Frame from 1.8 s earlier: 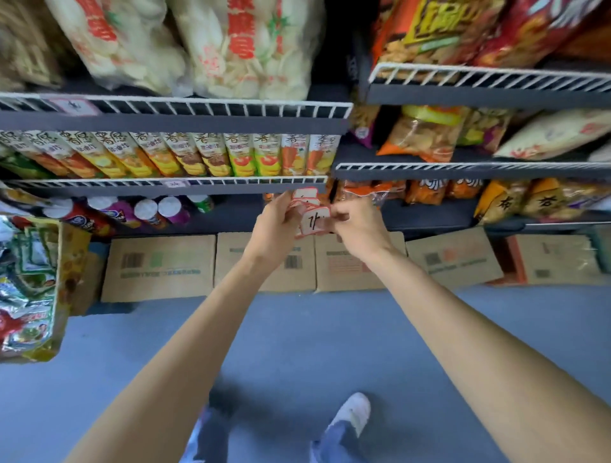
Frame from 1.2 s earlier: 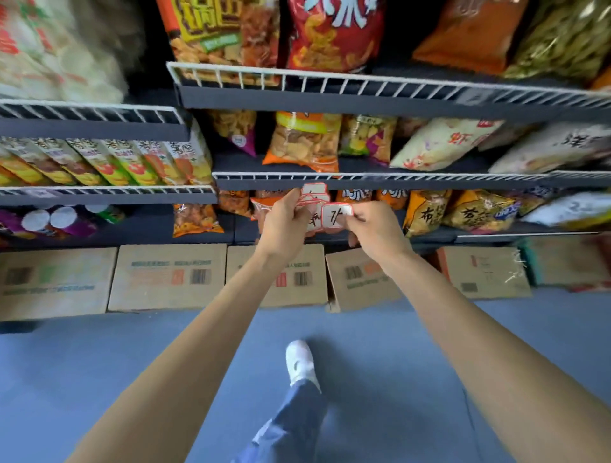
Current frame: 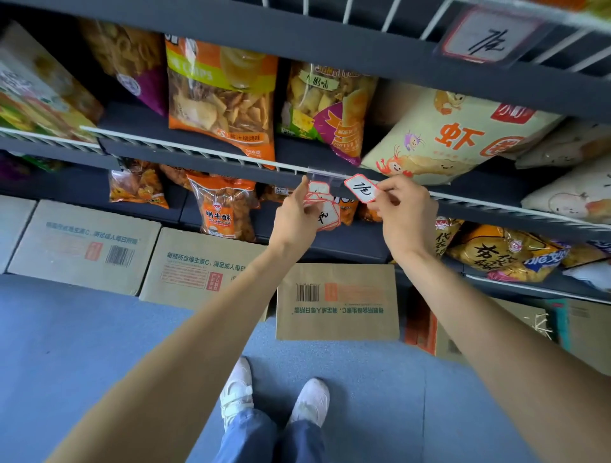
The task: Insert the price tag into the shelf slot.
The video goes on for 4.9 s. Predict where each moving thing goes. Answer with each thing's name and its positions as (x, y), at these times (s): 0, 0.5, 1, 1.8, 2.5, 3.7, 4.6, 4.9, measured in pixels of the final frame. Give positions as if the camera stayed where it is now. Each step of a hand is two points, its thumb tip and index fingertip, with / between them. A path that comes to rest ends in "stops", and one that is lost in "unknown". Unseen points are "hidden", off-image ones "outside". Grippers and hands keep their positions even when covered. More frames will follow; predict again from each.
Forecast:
stack of red-bordered price tags: (322, 205) (298, 223) (297, 219) (300, 217) hidden (296, 198) outside outside
price tag marked 7: (362, 188) (321, 176) stops
price tag marked 5: hidden hidden hidden hidden hidden (300, 210) outside outside
left hand: (315, 202)/(304, 172) (290, 220)/(301, 175) (289, 215)/(302, 169) (292, 210)/(301, 166) (272, 205)/(304, 154) (291, 195)/(291, 197) outside outside
right hand: (380, 189)/(374, 190) (340, 177)/(336, 173) (342, 191)/(335, 183) (353, 218)/(334, 181) (339, 214)/(331, 178) (317, 199)/(316, 195) outside outside

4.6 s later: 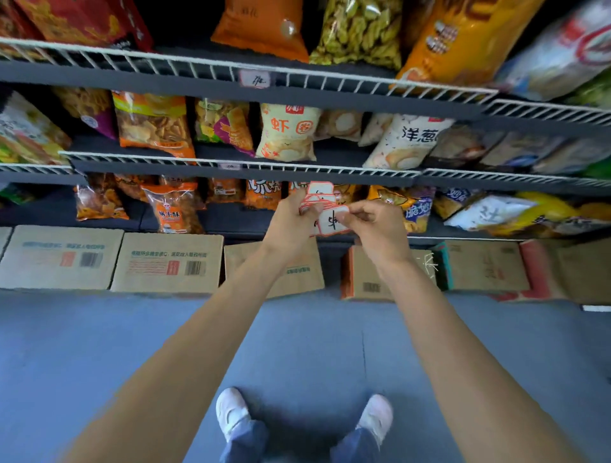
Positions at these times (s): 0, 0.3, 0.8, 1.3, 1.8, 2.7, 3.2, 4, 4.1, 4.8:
stack of red-bordered price tags: (321, 202) (461, 226) (588, 224) (593, 193) (575, 201) (558, 210) (556, 209) (559, 205) (559, 203) (581, 202)
price tag marked 5: (332, 221) (533, 253) outside outside outside outside (604, 186) stops
left hand: (319, 202)/(325, 197) (462, 227)/(467, 220) (594, 223)/(592, 217) (596, 188)/(589, 188) (575, 197)/(566, 196) (554, 209)/(558, 185) (551, 208)/(556, 183) (557, 200)/(556, 178) (559, 197)/(553, 177) (584, 200)/(580, 197)
right hand: (334, 212)/(334, 210) (474, 236)/(477, 237) (606, 234)/(610, 235) outside (608, 191)/outside (586, 184)/(580, 184) (574, 192)/(573, 187) (576, 202)/(574, 185) (578, 199)/(576, 181) (606, 189)/(594, 193)

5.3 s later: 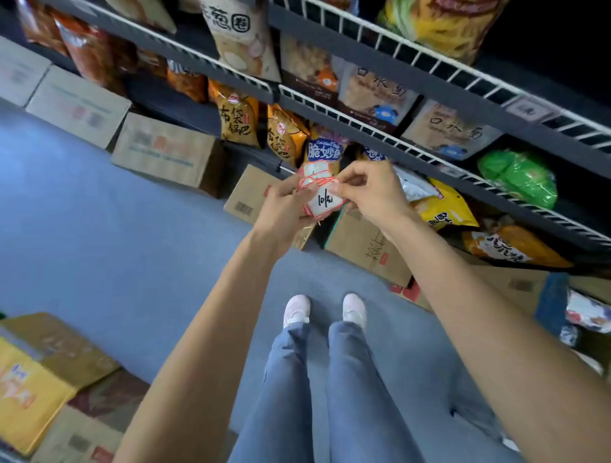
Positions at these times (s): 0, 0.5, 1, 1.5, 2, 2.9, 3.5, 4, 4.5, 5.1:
stack of red-bordered price tags: (318, 188) (172, 296) outside hidden hidden hidden hidden hidden hidden hidden
price tag marked 10: (325, 200) (195, 298) outside outside hidden hidden hidden hidden hidden hidden
left hand: (316, 190)/(323, 183) (158, 299)/(169, 283) outside unknown
right hand: (327, 188)/(333, 187) (193, 285)/(183, 287) outside unknown

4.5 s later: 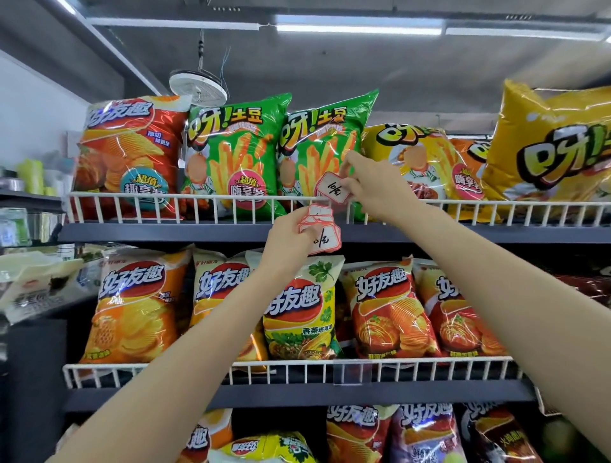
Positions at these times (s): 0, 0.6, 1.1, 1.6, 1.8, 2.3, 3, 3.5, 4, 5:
stack of red-bordered price tags: (321, 230) (309, 237) (308, 236) (309, 235) (309, 235) (309, 236) (316, 221) (403, 239) outside outside
price tag marked 10: (334, 188) (334, 204) (339, 214) (337, 214) (337, 214) (335, 213) (336, 213) (336, 213) (336, 213) hidden
price tag marked 8: hidden hidden hidden hidden hidden hidden (317, 231) (403, 254) outside outside
left hand: (314, 226)/(327, 208) (303, 231)/(320, 205) (307, 228)/(320, 202) (307, 227)/(319, 201) (307, 227)/(319, 200) (306, 226)/(316, 199) (317, 214)/(316, 207) (398, 231)/(409, 227) outside/(583, 201) outside
right hand: (339, 178)/(341, 174) (333, 187)/(331, 189) (356, 195)/(338, 188) (337, 201)/(337, 195) (336, 200)/(336, 196) (340, 201)/(334, 191) (346, 209)/(334, 191) (402, 242)/(423, 247) outside outside

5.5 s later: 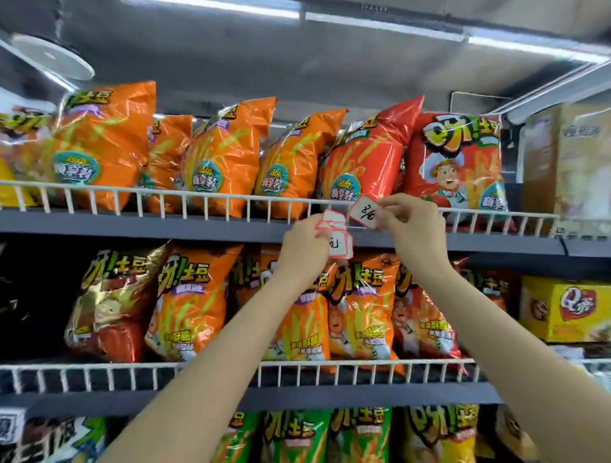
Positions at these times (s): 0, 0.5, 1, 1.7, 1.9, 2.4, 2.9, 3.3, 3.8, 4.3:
stack of red-bordered price tags: (335, 236) (337, 243) (330, 246) (329, 245) (328, 245) (330, 243) (330, 236) (329, 238) (432, 245) outside
price tag marked 8: (367, 212) (370, 198) (349, 211) (351, 215) stops
price tag marked 8: (335, 244) (336, 249) (329, 252) (328, 251) (328, 252) (327, 250) (331, 242) (329, 246) (434, 255) outside
left hand: (325, 224)/(329, 212) (330, 234)/(336, 211) (328, 241)/(341, 214) (327, 239)/(337, 211) (328, 240)/(336, 212) (327, 239)/(338, 212) (327, 223)/(334, 205) (324, 226)/(324, 212) (434, 235)/(418, 213) outside/(608, 231)
right hand: (377, 206)/(373, 205) (386, 190)/(377, 193) (359, 194)/(352, 193) (365, 211)/(359, 195) (366, 216)/(365, 207) (363, 205)/(353, 194) (373, 236)/(360, 206) (373, 235)/(358, 202) (442, 245)/(452, 250) outside

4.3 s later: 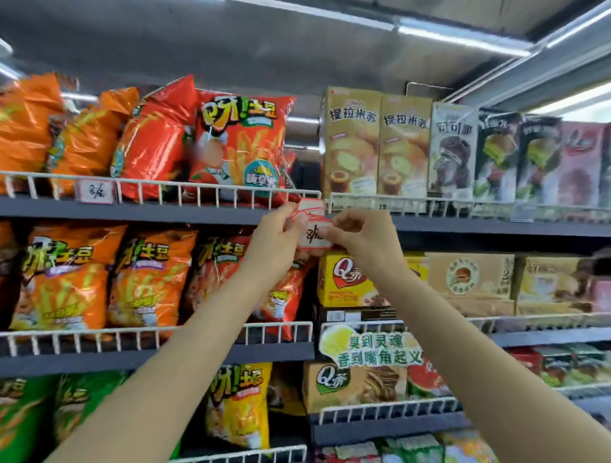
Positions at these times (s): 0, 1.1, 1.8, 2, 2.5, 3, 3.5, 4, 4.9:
stack of red-bordered price tags: (310, 222) (511, 223) (531, 221) (537, 222) (528, 227) (522, 228) (524, 226) (521, 225) (529, 241)
price tag marked 8: (315, 235) (522, 229) (545, 200) (541, 198) (528, 201) (521, 212) (520, 214) (523, 213) (530, 212)
left hand: (307, 210)/(304, 201) (522, 219)/(501, 200) (533, 217)/(527, 211) (536, 218)/(535, 211) (527, 224)/(530, 210) (524, 224)/(521, 209) (525, 223)/(524, 208) (523, 223)/(519, 208) (528, 236)/(522, 235)
right hand: (316, 226)/(327, 233) (534, 223)/(526, 220) (562, 197)/(549, 199) (558, 194)/(546, 196) (543, 193)/(532, 193) (535, 212)/(532, 205) (536, 210)/(529, 205) (537, 207)/(525, 197) (541, 239)/(533, 240)

